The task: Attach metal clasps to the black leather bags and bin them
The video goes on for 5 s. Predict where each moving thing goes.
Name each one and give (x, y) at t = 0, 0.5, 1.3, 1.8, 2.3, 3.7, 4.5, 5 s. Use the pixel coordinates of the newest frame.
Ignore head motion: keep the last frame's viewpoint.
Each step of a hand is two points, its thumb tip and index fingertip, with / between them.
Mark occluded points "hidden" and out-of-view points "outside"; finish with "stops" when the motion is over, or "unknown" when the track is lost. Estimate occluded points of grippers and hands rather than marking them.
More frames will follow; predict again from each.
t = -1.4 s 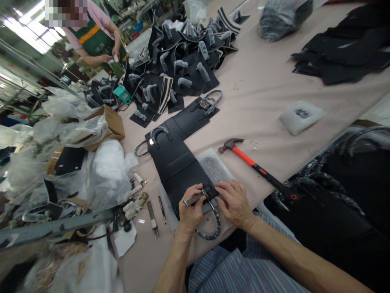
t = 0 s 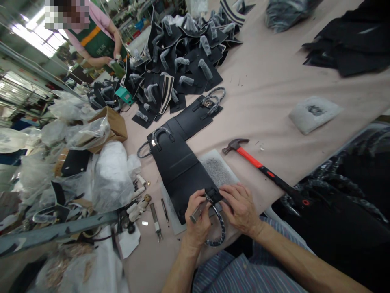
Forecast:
black leather bag with wrapped handles: (182, 171) (180, 170) (181, 168) (182, 168) (180, 169) (174, 180) (174, 180) (169, 181)
wide two-pronged metal punch: (199, 211) (197, 210) (197, 212) (196, 206) (198, 204) (205, 197) (207, 198) (190, 197)
right hand: (223, 200)/(218, 193) (222, 199)/(217, 192) (222, 198)/(217, 191) (222, 198)/(217, 190) (223, 200)/(217, 192) (255, 177)/(256, 187) unknown

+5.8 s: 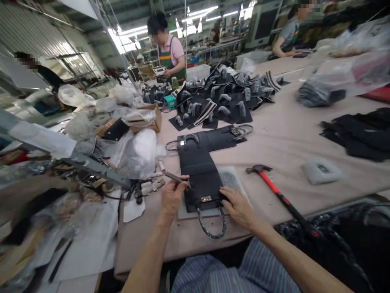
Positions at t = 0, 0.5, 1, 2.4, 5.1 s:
red and black claw hammer: (277, 193) (277, 193) (277, 193) (277, 193) (238, 183)
wide two-pronged metal punch: (174, 177) (172, 199) (176, 201) (183, 204) (193, 194)
left hand: (185, 181)/(186, 178) (182, 200)/(182, 196) (186, 201)/(186, 198) (192, 203)/(192, 200) (195, 202)/(198, 199)
right hand: (222, 201)/(217, 192) (216, 204)/(212, 192) (217, 202)/(214, 190) (218, 202)/(214, 189) (226, 192)/(234, 198)

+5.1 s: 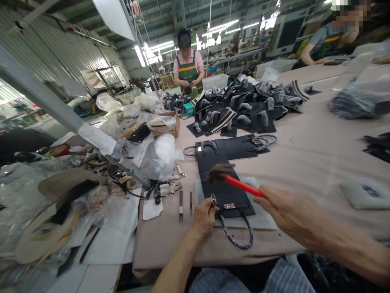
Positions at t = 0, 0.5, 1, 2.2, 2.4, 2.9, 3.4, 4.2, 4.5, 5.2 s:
red and black claw hammer: (266, 196) (290, 204) (312, 211) stops
wide two-pronged metal punch: (213, 201) (212, 202) (212, 202) (171, 213) stops
narrow two-pronged metal punch: (181, 204) (181, 204) (181, 204) (181, 204) (181, 204) (181, 204) (181, 204) (181, 204) (181, 204) (210, 200)

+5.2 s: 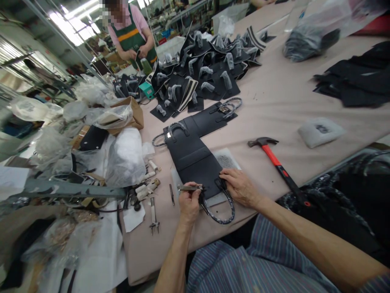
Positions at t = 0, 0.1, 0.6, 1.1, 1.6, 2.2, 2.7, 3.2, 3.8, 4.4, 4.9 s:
red and black claw hammer: (278, 166) (278, 166) (278, 166) (278, 166) (278, 166) (279, 174) (281, 176) (275, 174) (272, 167) stops
narrow two-pronged metal punch: (188, 188) (188, 189) (191, 192) (194, 190) (198, 186) (203, 183) (204, 183) (203, 186) (201, 187) (191, 184) (191, 185)
left hand: (199, 189)/(196, 186) (199, 189)/(197, 186) (200, 191)/(199, 188) (201, 190)/(201, 187) (205, 189)/(207, 185) (204, 191)/(207, 187) (204, 191)/(207, 188) (204, 192)/(207, 189) (205, 188)/(207, 185) (201, 186)/(200, 183) (200, 183)/(197, 182)
right hand: (228, 181)/(219, 178) (228, 181)/(219, 178) (228, 181)/(219, 178) (228, 181)/(218, 178) (243, 174)/(235, 168) (268, 171)/(271, 173) (268, 200)/(279, 200) (264, 176)/(273, 186) (227, 185)/(218, 178) stops

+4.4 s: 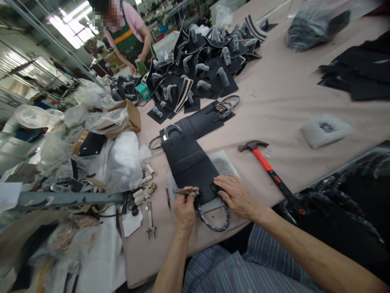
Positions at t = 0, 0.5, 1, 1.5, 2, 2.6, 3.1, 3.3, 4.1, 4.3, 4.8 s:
red and black claw hammer: (270, 170) (270, 170) (270, 170) (270, 170) (270, 170) (272, 172) (267, 168) (265, 186) (279, 181) (282, 180) (278, 179)
narrow two-pronged metal punch: (185, 191) (184, 193) (189, 193) (193, 195) (194, 194) (198, 188) (200, 185) (201, 184) (201, 187) (200, 186) (176, 183)
left hand: (194, 193)/(194, 190) (193, 190)/(191, 188) (197, 192)/(197, 189) (200, 194)/(202, 190) (201, 194)/(203, 190) (203, 192)/(205, 190) (203, 193)/(205, 190) (203, 193)/(205, 190) (202, 193)/(207, 190) (202, 193)/(206, 192) (183, 185)/(187, 185)
right hand: (221, 192)/(213, 184) (221, 191)/(213, 184) (221, 192)/(213, 184) (221, 192)/(213, 184) (222, 192)/(214, 185) (263, 176)/(265, 167) (262, 169)/(264, 178) (252, 194)/(265, 197) unknown

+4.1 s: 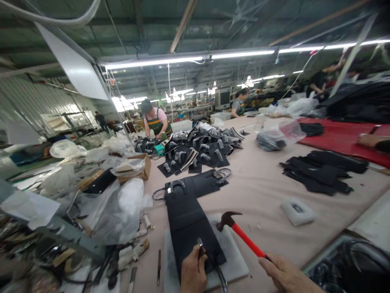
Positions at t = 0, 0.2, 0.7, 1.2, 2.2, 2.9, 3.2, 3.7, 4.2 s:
narrow two-pronged metal punch: (200, 247) (200, 245) (178, 235) (149, 257) (151, 266) stops
thin metal hole punch: (159, 267) (159, 267) (159, 267) (159, 267) (190, 246) (194, 250) (195, 251) stops
left hand: (202, 253)/(207, 251) (202, 253)/(206, 252) (186, 236)/(188, 239) (145, 266)/(146, 268) (195, 245)/(194, 246) (198, 250)/(200, 250) (198, 250)/(201, 250) (200, 251)/(202, 252) (200, 253)/(203, 252)

